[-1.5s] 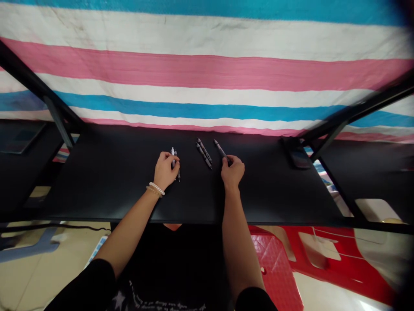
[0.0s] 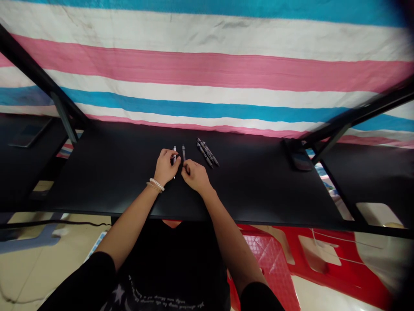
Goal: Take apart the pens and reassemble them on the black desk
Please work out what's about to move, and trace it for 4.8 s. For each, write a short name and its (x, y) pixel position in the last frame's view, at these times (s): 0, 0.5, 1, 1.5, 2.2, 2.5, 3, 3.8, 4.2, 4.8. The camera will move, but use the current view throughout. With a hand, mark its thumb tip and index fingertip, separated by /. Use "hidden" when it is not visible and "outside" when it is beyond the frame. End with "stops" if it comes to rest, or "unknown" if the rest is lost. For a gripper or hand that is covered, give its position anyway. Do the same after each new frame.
black pen with gray grip: (184, 159) (176, 155) stops
left hand: (179, 157)/(178, 155) (177, 150)/(175, 151) (178, 151)/(175, 152) (176, 150)/(174, 151) (177, 150)/(174, 151) (177, 150)/(174, 151) (176, 148)/(173, 150) stops
right hand: (184, 169)/(182, 168) (185, 163)/(181, 160) (187, 163)/(180, 159) (188, 160)/(185, 157) (187, 160)/(185, 156) (187, 160)/(185, 157) (187, 161)/(185, 159) (192, 157)/(190, 160) (192, 157)/(190, 161) (192, 157)/(189, 163)

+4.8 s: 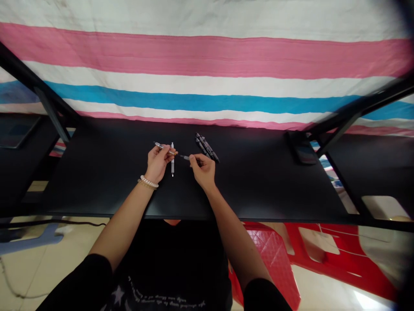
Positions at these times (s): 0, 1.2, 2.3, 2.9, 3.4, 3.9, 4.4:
black pen with gray grip: (171, 151) (171, 151) (177, 155) stops
left hand: (171, 143)/(169, 148) (171, 145)/(168, 149) (180, 149)/(177, 151) (181, 150)/(178, 152) (181, 150)/(177, 151) stops

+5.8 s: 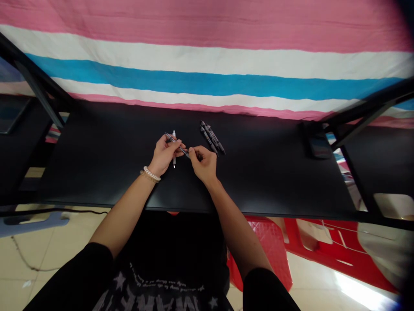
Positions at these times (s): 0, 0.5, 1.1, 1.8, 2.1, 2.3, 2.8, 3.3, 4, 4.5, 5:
right hand: (190, 148)/(189, 156) (190, 148)/(188, 156) (190, 148)/(187, 155) (189, 148)/(187, 155) (188, 148)/(187, 156) (188, 149)/(187, 156) (188, 148)/(187, 156) (185, 150)/(185, 151) (190, 146)/(190, 147) (185, 150)/(187, 144) (185, 149)/(185, 147)

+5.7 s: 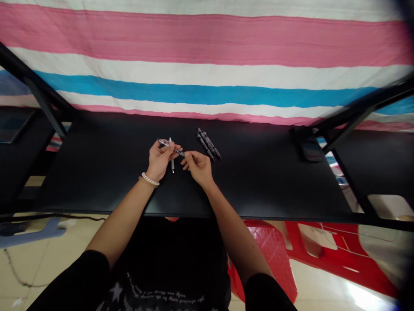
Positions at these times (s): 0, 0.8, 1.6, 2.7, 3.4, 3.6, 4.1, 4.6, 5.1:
black pen with gray grip: (175, 149) (174, 151) (173, 155) (163, 157) (164, 157) (163, 156) (163, 157) (166, 158) (169, 153)
left hand: (176, 142)/(169, 144) (175, 141)/(169, 144) (154, 130)/(166, 147) (146, 136)/(154, 153) (148, 137)/(154, 153) (148, 135)/(155, 152) (153, 134)/(158, 152) (159, 134)/(162, 152) (164, 138)/(168, 146)
right hand: (183, 154)/(181, 155) (182, 156)/(180, 158) (176, 162)/(178, 164) (178, 160)/(180, 165) (178, 161)/(180, 166) (177, 161)/(179, 166) (178, 161)/(179, 166) (177, 161)/(177, 166) (175, 164)/(176, 166)

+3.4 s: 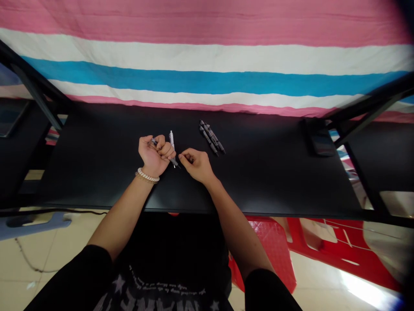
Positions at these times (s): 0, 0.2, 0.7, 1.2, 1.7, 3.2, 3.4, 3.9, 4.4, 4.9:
black pen with gray grip: (164, 152) (164, 151) (164, 151) (167, 153) (169, 147) (191, 135) (198, 136) (195, 141) (190, 143) (190, 143)
white pen: (173, 149) (173, 149) (173, 149) (173, 149) (173, 149) (188, 150) (186, 148) (181, 145) (177, 139) (176, 141)
left hand: (147, 130)/(154, 147) (147, 128)/(155, 147) (152, 127)/(158, 146) (159, 127)/(162, 146) (164, 132)/(168, 140) (187, 154)/(190, 149) (186, 152)/(188, 150) (181, 142)/(176, 138) (183, 141)/(180, 139) (184, 140)/(180, 140)
right hand: (179, 156)/(181, 161) (179, 156)/(181, 161) (179, 156)/(181, 161) (178, 156)/(178, 161) (176, 159)/(177, 161) (191, 147)/(191, 146) (196, 148)/(200, 144) (197, 149)/(199, 144) (187, 149)/(183, 146) (192, 151)/(181, 143)

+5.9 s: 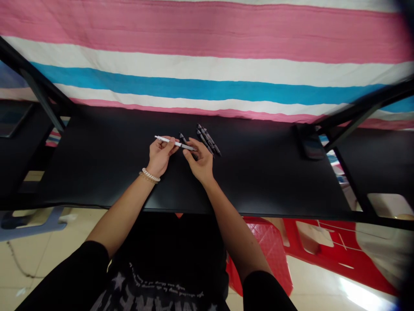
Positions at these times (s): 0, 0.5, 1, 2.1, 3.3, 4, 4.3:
right hand: (186, 148)/(184, 143) (185, 149)/(185, 145) (185, 147)/(183, 145) (184, 150)/(184, 149) (183, 151)/(183, 154) stops

